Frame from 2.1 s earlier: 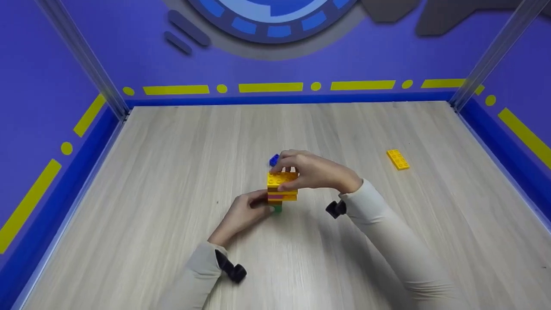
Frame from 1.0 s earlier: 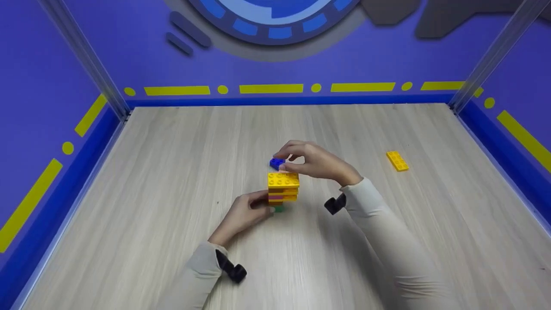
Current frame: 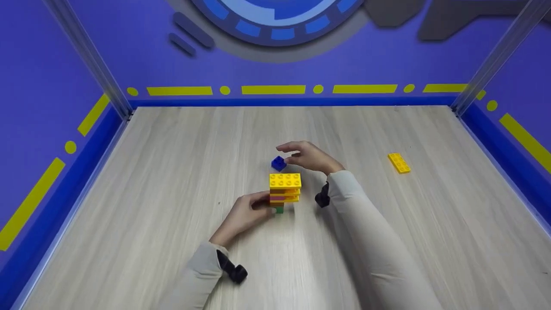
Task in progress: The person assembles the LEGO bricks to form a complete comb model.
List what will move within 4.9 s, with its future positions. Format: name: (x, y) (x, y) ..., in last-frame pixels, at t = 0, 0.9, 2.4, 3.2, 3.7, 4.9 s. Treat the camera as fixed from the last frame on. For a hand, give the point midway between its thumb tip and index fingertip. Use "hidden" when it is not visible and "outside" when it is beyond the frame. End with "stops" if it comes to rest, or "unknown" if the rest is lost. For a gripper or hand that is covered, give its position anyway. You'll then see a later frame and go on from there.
blue square LEGO brick: (279, 164) (283, 164) (309, 164) (317, 161) (316, 157) (291, 162)
right hand: (284, 158) (285, 167) (308, 168) (314, 165) (313, 161) (288, 167)

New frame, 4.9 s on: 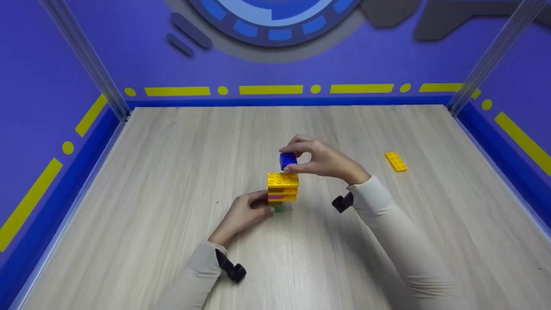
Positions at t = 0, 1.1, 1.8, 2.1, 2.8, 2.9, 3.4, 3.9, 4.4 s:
blue square LEGO brick: (288, 161) (276, 174) stops
right hand: (286, 166) (274, 180) (275, 182) (275, 182) (274, 182) (274, 182) (274, 182) (278, 179) (295, 172)

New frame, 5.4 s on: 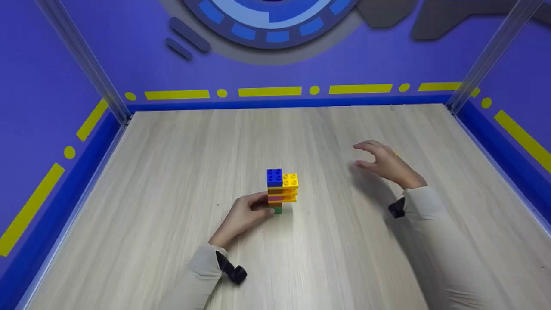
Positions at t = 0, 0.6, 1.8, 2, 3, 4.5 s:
flat yellow LEGO plate: (395, 161) (395, 161) (387, 164) (383, 166) (360, 176) (326, 171)
right hand: (356, 159) (385, 161) (387, 167) (382, 169) (358, 179) (325, 176)

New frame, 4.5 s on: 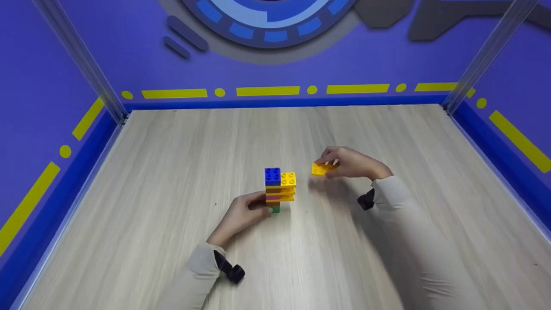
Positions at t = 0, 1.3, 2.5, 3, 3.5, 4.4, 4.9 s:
flat yellow LEGO plate: (325, 170) (298, 160) (281, 170) (280, 171) (280, 172) (281, 172) (286, 166)
right hand: (322, 175) (294, 167) (277, 177) (278, 177) (277, 178) (279, 178) (286, 174)

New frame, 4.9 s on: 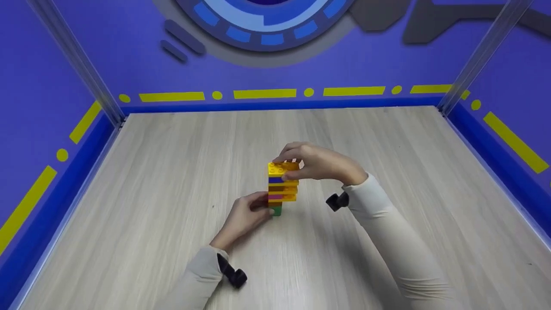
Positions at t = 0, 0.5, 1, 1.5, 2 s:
blue square LEGO brick: (275, 179) (286, 168) (291, 150) (291, 143) hidden
flat yellow LEGO plate: (283, 168) (293, 158) (296, 142) (296, 137) hidden
multicolored LEGO comb assembly: (279, 194) (289, 186) (294, 174) (294, 167) hidden
left hand: (277, 204) (286, 200) (291, 189) (291, 182) unknown
right hand: (283, 176) (293, 164) (306, 146) (309, 149) unknown

